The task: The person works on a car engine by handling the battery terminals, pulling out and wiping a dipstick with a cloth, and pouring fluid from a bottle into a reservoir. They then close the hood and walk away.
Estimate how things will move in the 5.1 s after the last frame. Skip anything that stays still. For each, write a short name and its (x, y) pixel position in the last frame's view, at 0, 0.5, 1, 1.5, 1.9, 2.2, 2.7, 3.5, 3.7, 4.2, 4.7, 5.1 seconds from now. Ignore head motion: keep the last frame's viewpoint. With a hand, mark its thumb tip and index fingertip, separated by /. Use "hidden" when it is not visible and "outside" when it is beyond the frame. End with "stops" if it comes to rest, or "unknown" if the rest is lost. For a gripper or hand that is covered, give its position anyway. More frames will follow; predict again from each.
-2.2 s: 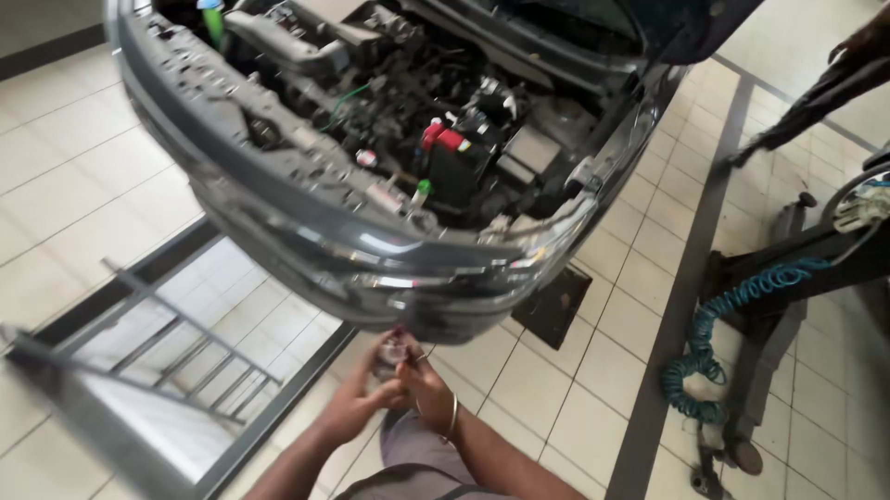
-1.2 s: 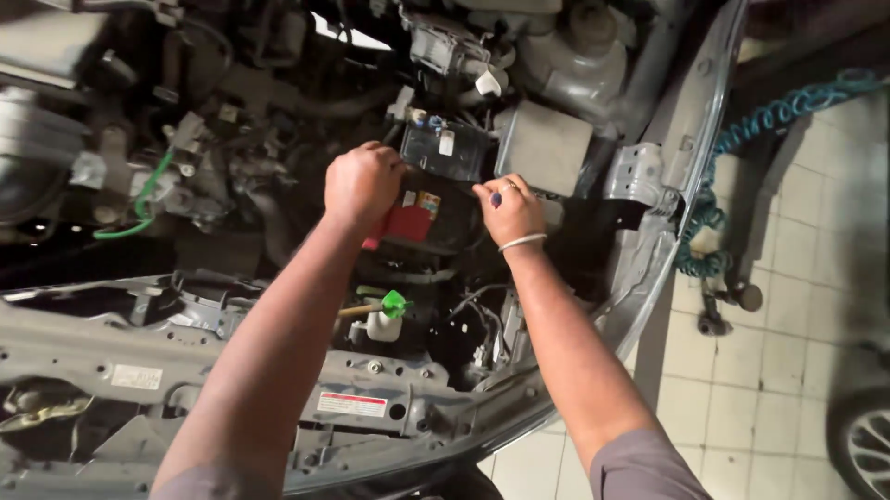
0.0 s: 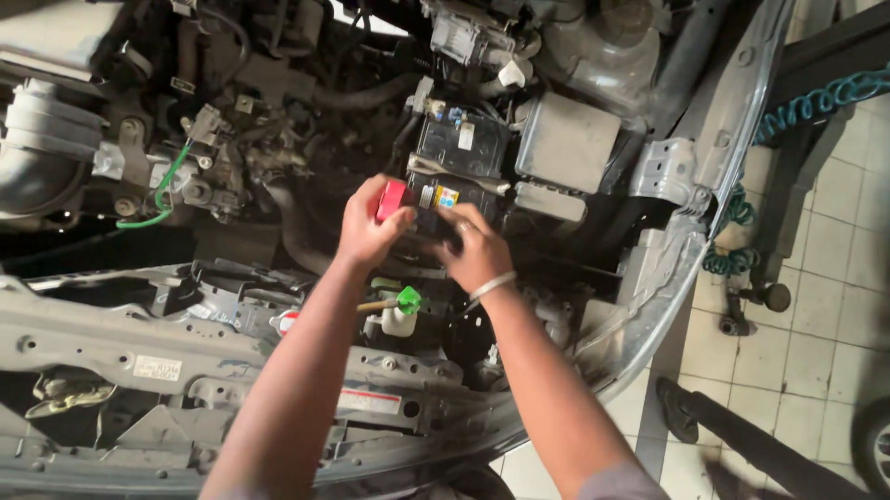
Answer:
crumpled blue and white cloth: hidden hidden (484, 137) (462, 133) (511, 185) (438, 317) hidden hidden hidden hidden hidden hidden
red battery terminal cover: (394, 200) (416, 213) (407, 221) stops
left hand: (412, 215)/(400, 201) (397, 209)/(397, 204) (415, 125)/(426, 58) (419, 124)/(423, 86) (372, 167)/(358, 119) (310, 341)/(292, 320) (271, 278)/(270, 265) (221, 300)/(206, 281) (257, 248)/(255, 231) (307, 196)/(304, 193) stops
right hand: (433, 239)/(441, 212) (428, 230)/(435, 211) (465, 140)/(478, 107) (451, 133)/(462, 109) (477, 186)/(484, 169) (416, 320)/(422, 294) (331, 243)/(306, 250) (335, 176)/(341, 174) (333, 179)/(340, 180) (305, 189)/(316, 185) (319, 190)/(328, 188) (323, 191)/(332, 187)

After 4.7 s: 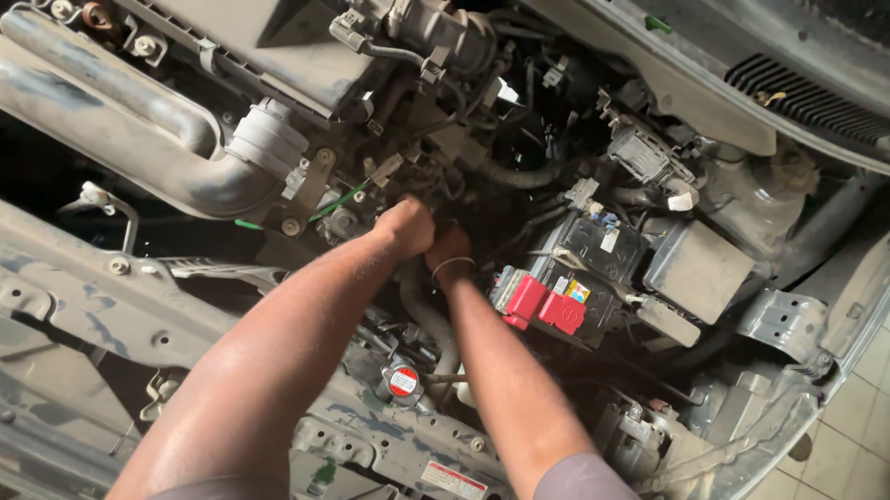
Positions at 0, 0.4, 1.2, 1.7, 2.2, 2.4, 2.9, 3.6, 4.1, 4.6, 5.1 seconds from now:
crumpled blue and white cloth: hidden hidden hidden hidden hidden hidden hidden (362, 395) outside outside outside
left hand: (413, 237)/(411, 233) (415, 239)/(411, 233) (332, 321)/(333, 302) (319, 336)/(315, 316) (324, 332)/(315, 323) (318, 332)/(312, 322) (309, 336)/(300, 329) (341, 349)/(336, 349) outside/(484, 492) outside outside
right hand: (425, 229)/(432, 229) (427, 231)/(435, 229) (419, 153)/(416, 163) (382, 153)/(394, 146) (366, 92)/(371, 97) (353, 47)/(378, 47) (332, 47)/(346, 25) (368, 434)/(373, 376) outside/(445, 480) outside outside

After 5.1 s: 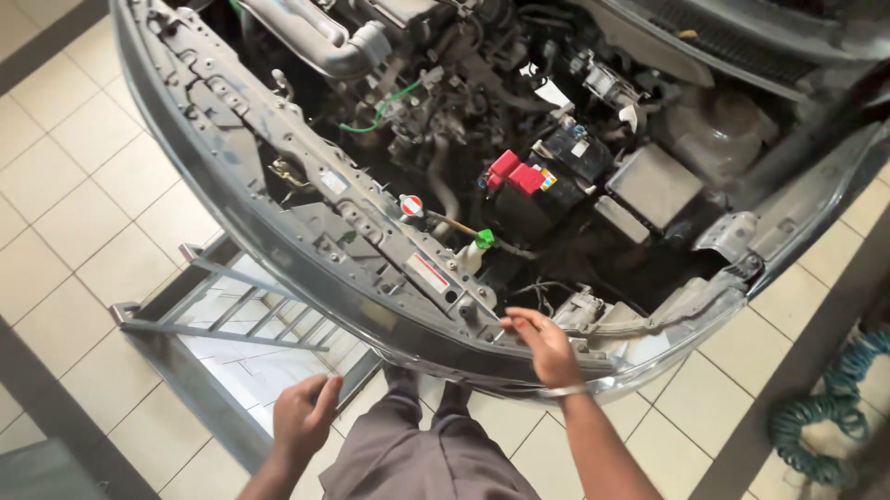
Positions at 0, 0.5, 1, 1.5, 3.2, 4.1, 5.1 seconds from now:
crumpled blue and white cloth: (372, 283) (349, 324) (438, 246) (381, 239) (427, 331) outside outside
left hand: (338, 378)/(332, 405) (280, 372)/(355, 350) (280, 451)/(263, 446) (295, 439)/(287, 429) unknown
right hand: (523, 321)/(509, 313) (348, 327)/(347, 316) (437, 253)/(431, 240) (399, 237)/(381, 234) (450, 307)/(440, 310) (80, 403)/(107, 395) (68, 345)/(93, 348)

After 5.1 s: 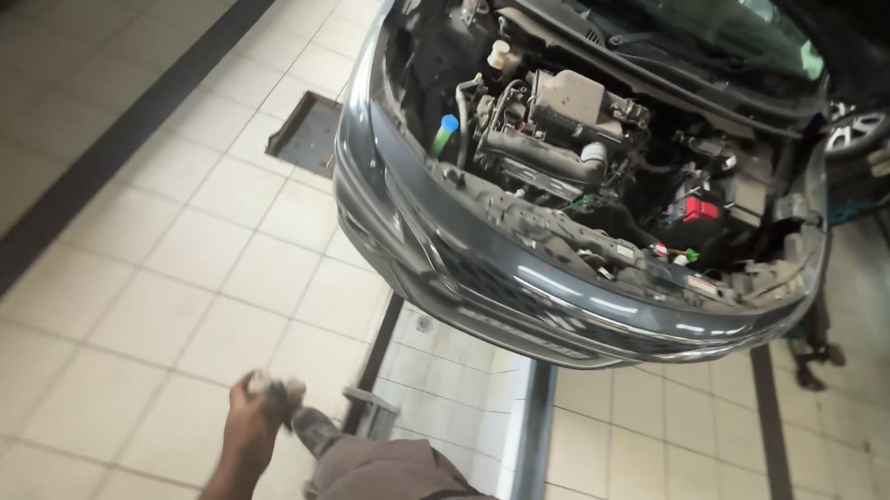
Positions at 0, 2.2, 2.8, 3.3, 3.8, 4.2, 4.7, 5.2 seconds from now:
crumpled blue and white cloth: (275, 393) hidden (401, 18) (319, 179) (327, 155) (334, 131) (328, 42) (423, 68)
oil dipstick with orange loop handle: hidden hidden outside (528, 156) (521, 134) (587, 60) (612, 123) (448, 78)
left hand: (270, 396)/(260, 372) (257, 161)/(264, 151) (400, 23)/(412, 13) (329, 175)/(342, 188) unknown
right hand: (474, 489)/(470, 488) (494, 75)/(506, 81) (417, 11)/(411, 27) (524, 149)/(530, 154) (531, 123)/(531, 131) (620, 5)/(621, 12) (694, 100)/(704, 106) (444, 105)/(450, 103)

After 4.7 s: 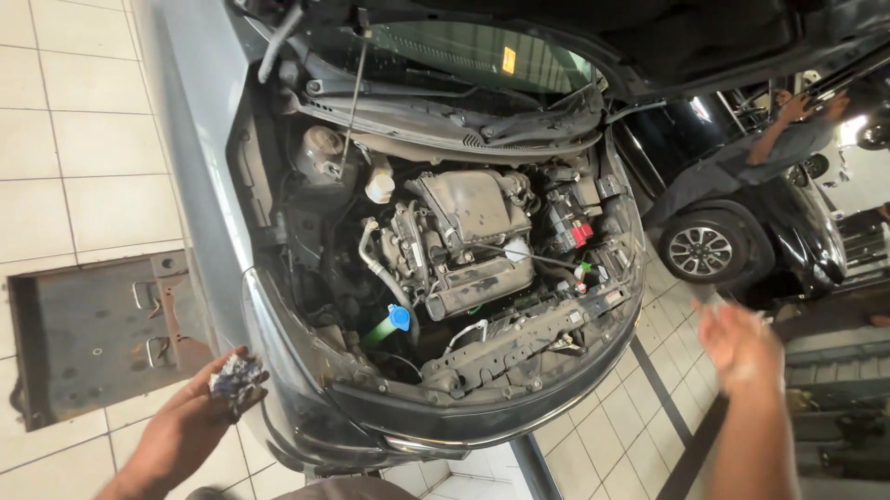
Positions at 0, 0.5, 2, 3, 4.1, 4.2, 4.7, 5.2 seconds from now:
crumpled blue and white cloth: (238, 379) (400, 330) (33, 259) (227, 190) (499, 336) (482, 329) (309, 330) (338, 337)
oil dipstick with orange loop handle: (584, 269) (437, 325) (318, 355) (426, 361) (602, 354) (597, 342) (606, 297) (594, 282)
left hand: (220, 390)/(247, 354) (390, 331)/(402, 318) (36, 275)/(58, 267) (236, 192)/(242, 183) (499, 322)/(500, 326) (487, 328)/(482, 333) (327, 328)/(308, 327) (343, 336)/(334, 326)
right hand: (721, 311)/(720, 305) (469, 372)/(465, 358) (507, 430)/(493, 409) (554, 482)/(547, 469) (617, 365)/(607, 352) (604, 332)/(596, 325) (585, 288)/(578, 286) (570, 273)/(563, 272)

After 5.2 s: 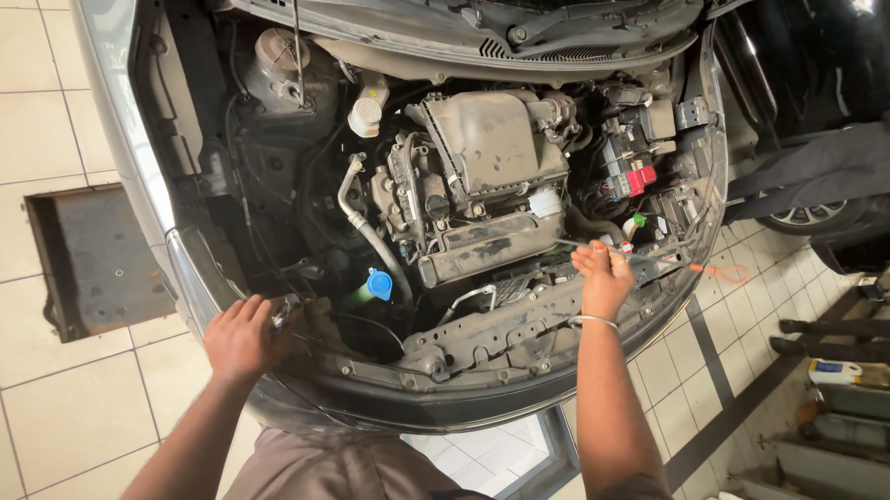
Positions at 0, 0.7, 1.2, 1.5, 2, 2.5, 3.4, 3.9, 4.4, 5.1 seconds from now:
oil dipstick with orange loop handle: (633, 257) (456, 219) (450, 221) stops
left hand: (290, 315)/(278, 303) (286, 333)/(271, 312) (283, 333)/(272, 311) (285, 338)/(272, 312) (285, 335)/(273, 312) (285, 333)/(274, 313) (292, 338)/(278, 316) (284, 332)/(275, 315) (285, 332)/(277, 313) (279, 328)/(270, 323)
right hand: (600, 245)/(592, 242) (478, 234)/(488, 226) (447, 234)/(456, 214) stops

